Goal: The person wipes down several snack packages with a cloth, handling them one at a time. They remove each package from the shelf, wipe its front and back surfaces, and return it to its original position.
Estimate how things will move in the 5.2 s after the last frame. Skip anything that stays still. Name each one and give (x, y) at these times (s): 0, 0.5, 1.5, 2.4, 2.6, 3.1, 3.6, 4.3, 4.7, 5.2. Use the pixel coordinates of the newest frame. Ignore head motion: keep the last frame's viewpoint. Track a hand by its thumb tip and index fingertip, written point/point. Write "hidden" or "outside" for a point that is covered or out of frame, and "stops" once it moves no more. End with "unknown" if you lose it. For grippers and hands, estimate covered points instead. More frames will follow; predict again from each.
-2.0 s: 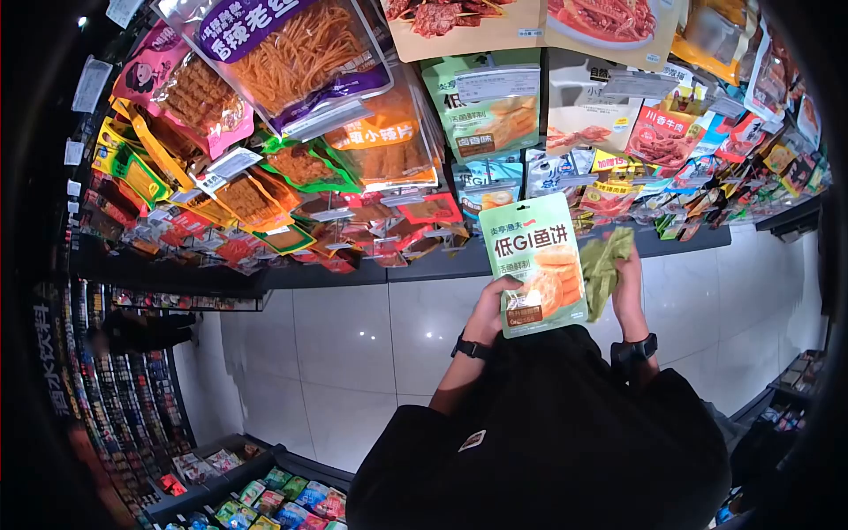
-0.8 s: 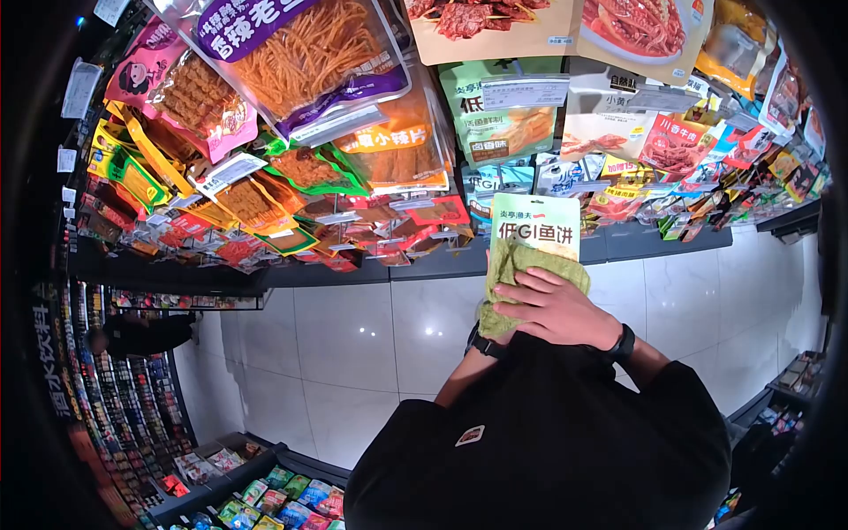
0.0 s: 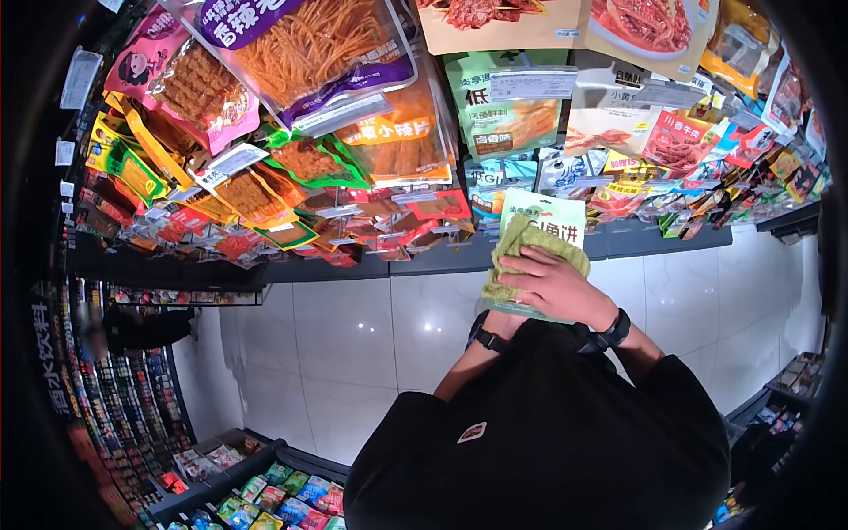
green cleaning cloth: (530, 254) (538, 252) (552, 240) (545, 250) (549, 258) (552, 241) (548, 265) (596, 256) (545, 243) (520, 280)
green fish cake pouch: (537, 254) (544, 263) (524, 243) (531, 237) (532, 236) (524, 235) (525, 229) (545, 243) (524, 254) (522, 256)
left hand: (506, 251)/(542, 241) (498, 241)/(535, 229) (529, 263)/(536, 245) (523, 256)/(533, 240) (522, 255)/(529, 238) (512, 250)/(525, 236) (505, 245)/(518, 231) (517, 257)/(526, 242) (512, 266)/(532, 248) (502, 270)/(530, 256)
right hand: (524, 300)/(508, 280) (530, 296)/(522, 279) (554, 257)/(560, 235) (546, 277)/(543, 261) (547, 283)/(538, 270) (556, 275)/(543, 263) (552, 298)/(541, 286) (597, 249)/(591, 233) (546, 276)/(540, 254) (521, 314)/(503, 301)

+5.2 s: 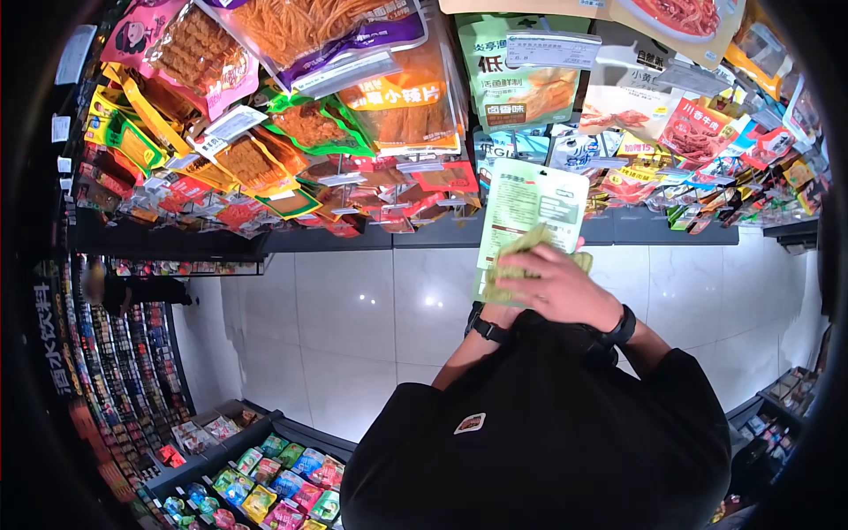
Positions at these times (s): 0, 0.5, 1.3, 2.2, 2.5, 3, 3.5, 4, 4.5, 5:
green cleaning cloth: (527, 258) (536, 246) (597, 269) (628, 251) (603, 212) (593, 213) (592, 225) (596, 239) (615, 265) (674, 291)
green fish cake pouch: (530, 233) (532, 243) (572, 240) (574, 223) (543, 145) (535, 98) (539, 101) (520, 86) stops
left hand: (508, 247)/(537, 234) (505, 247)/(532, 232) (565, 244)/(569, 218) (557, 220)/(555, 214) (520, 136)/(518, 136) (511, 76)/(509, 78) (511, 78)/(504, 76) (496, 72)/(483, 75) (554, 132)/(538, 115) (636, 132)/(614, 112)
right hand: (526, 294)/(508, 280) (537, 294)/(515, 280) (594, 271)/(590, 246) (617, 216)/(616, 206) (607, 190)/(603, 184) (595, 198)/(593, 194) (594, 206)/(593, 205) (596, 223)/(594, 221) (617, 251)/(616, 253) (673, 278)/(672, 279)

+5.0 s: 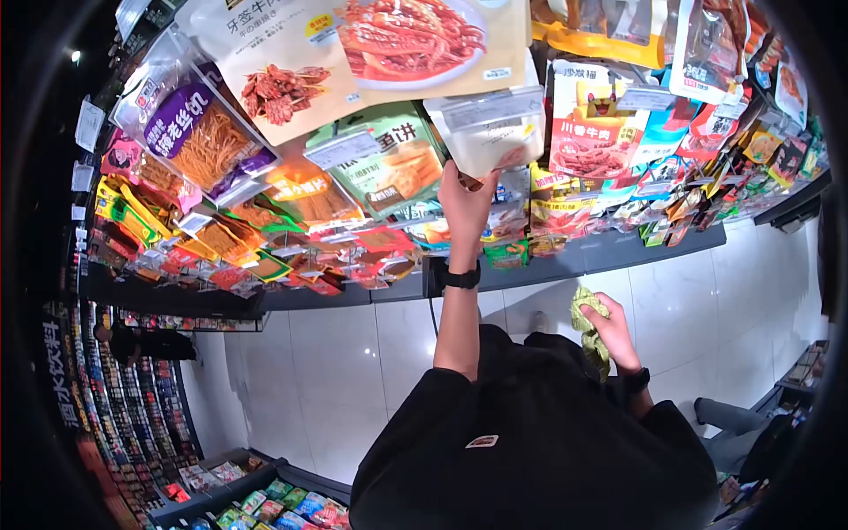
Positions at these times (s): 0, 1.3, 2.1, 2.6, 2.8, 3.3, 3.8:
green cleaning cloth: (590, 322) (618, 284) (509, 253) (495, 242) (496, 283) (490, 262) (489, 277)
beige yellow croaker snack pouch: (488, 132) (527, 272) (525, 303) (487, 301) (480, 296) (489, 277) (468, 267)
left hand: (502, 174)/(476, 162) (503, 307)/(519, 280) (497, 293)/(522, 287) (479, 300)/(503, 287) (472, 304)/(495, 290) (479, 291)/(497, 273) (462, 283)/(481, 259)
right hand: (587, 308)/(587, 309) (628, 271)/(617, 255) (516, 293)/(490, 279) (503, 282)/(487, 264) (495, 333)/(470, 321) (487, 308)/(465, 294) (498, 320)/(476, 311)

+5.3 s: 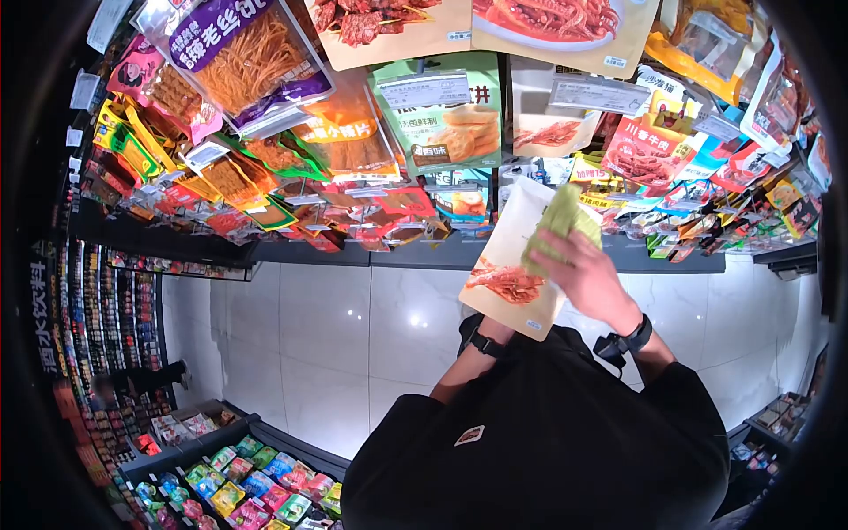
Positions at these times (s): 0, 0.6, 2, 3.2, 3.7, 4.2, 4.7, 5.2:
green cleaning cloth: (559, 228) (559, 225) (600, 255) (553, 210) (519, 266) (530, 242) (546, 233) (549, 212)
left hand: (518, 262)/(539, 246) (516, 261)/(532, 243) (512, 268)/(540, 260) (498, 269)/(528, 256) unknown
right hand: (563, 278)/(540, 258) (559, 274)/(544, 243) (607, 249)/(605, 228) (548, 257)/(535, 232) (518, 317)/(491, 303) (530, 300)/(508, 284) (552, 287)/(525, 275) (545, 270)/(524, 242)

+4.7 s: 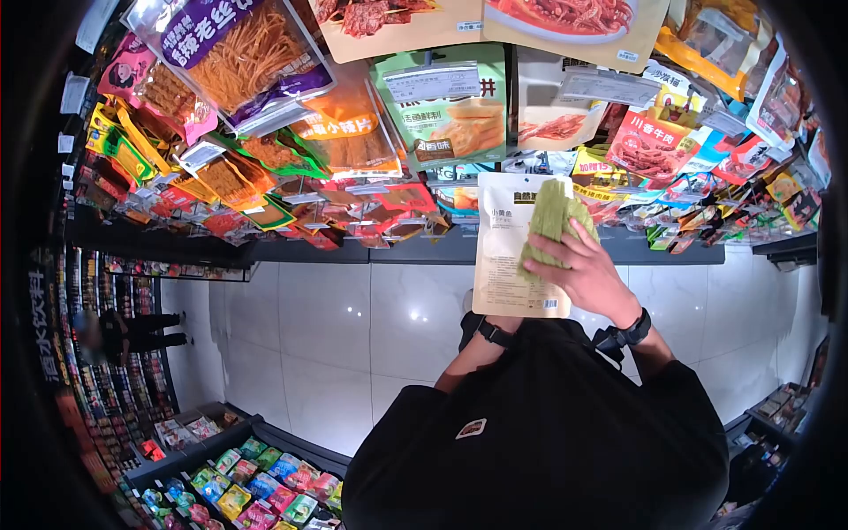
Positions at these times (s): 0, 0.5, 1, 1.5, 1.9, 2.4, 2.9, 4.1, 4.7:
green cleaning cloth: (554, 228) (557, 207) (553, 207) (566, 259) (647, 245) (634, 249) (605, 270) (602, 344) (658, 320)
beige yellow croaker snack pouch: (522, 245) (530, 244) (541, 250) (555, 254) (598, 245) (576, 207) (572, 124) (573, 107) (573, 107)
left hand: (506, 253)/(532, 238) (506, 251)/(533, 237) (511, 251)/(539, 239) (566, 253)/(565, 225) (578, 247)/(564, 216) (574, 233)/(568, 217) (572, 145)/(558, 126) (616, 192)/(606, 161) (662, 164)/(650, 148)
right hand: (561, 283)/(533, 271) (554, 266)/(532, 238) (538, 250)/(524, 226) (556, 289)/(569, 231) (633, 257)/(637, 227) (634, 235)/(641, 218) (615, 260)/(620, 247) (613, 335)/(617, 323) (666, 310)/(667, 298)

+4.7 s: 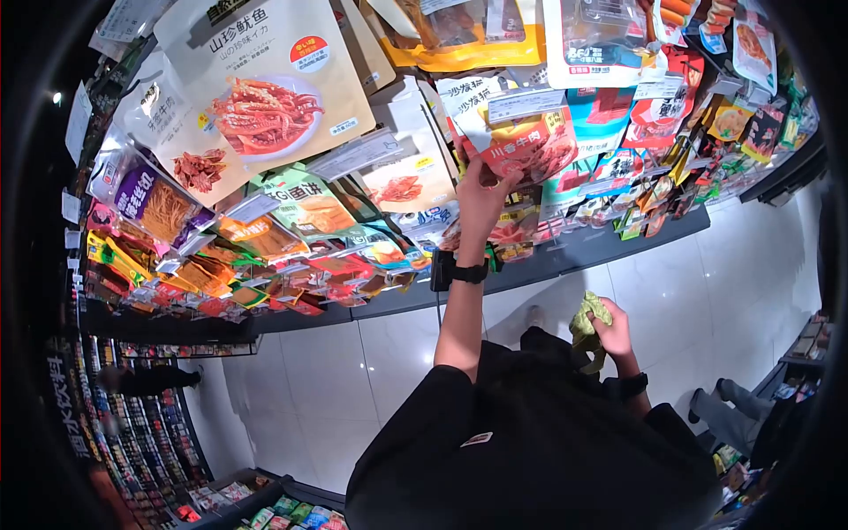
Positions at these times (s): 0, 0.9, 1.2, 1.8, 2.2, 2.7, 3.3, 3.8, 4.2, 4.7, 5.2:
green cleaning cloth: (588, 329) (606, 323) (596, 310) (559, 289) (559, 279) (560, 271) (546, 321) (545, 322) (553, 304) (560, 272) (562, 269)
red and white Sichuan beef pouch: (514, 130) (553, 289) (545, 309) hidden hidden hidden hidden hidden (521, 293) (536, 291) (536, 300)
left hand: (520, 173)/(505, 163) (533, 310)/(540, 281) unknown
right hand: (596, 316)/(594, 303) (600, 282)/(592, 271) (582, 300)/(577, 288) (559, 325)/(543, 303) (550, 317)/(532, 305) (575, 291)/(561, 272) (555, 359)/(528, 349) (551, 365)/(528, 362) (568, 343)/(551, 331) (568, 309)/(552, 290) (570, 309)/(554, 289)

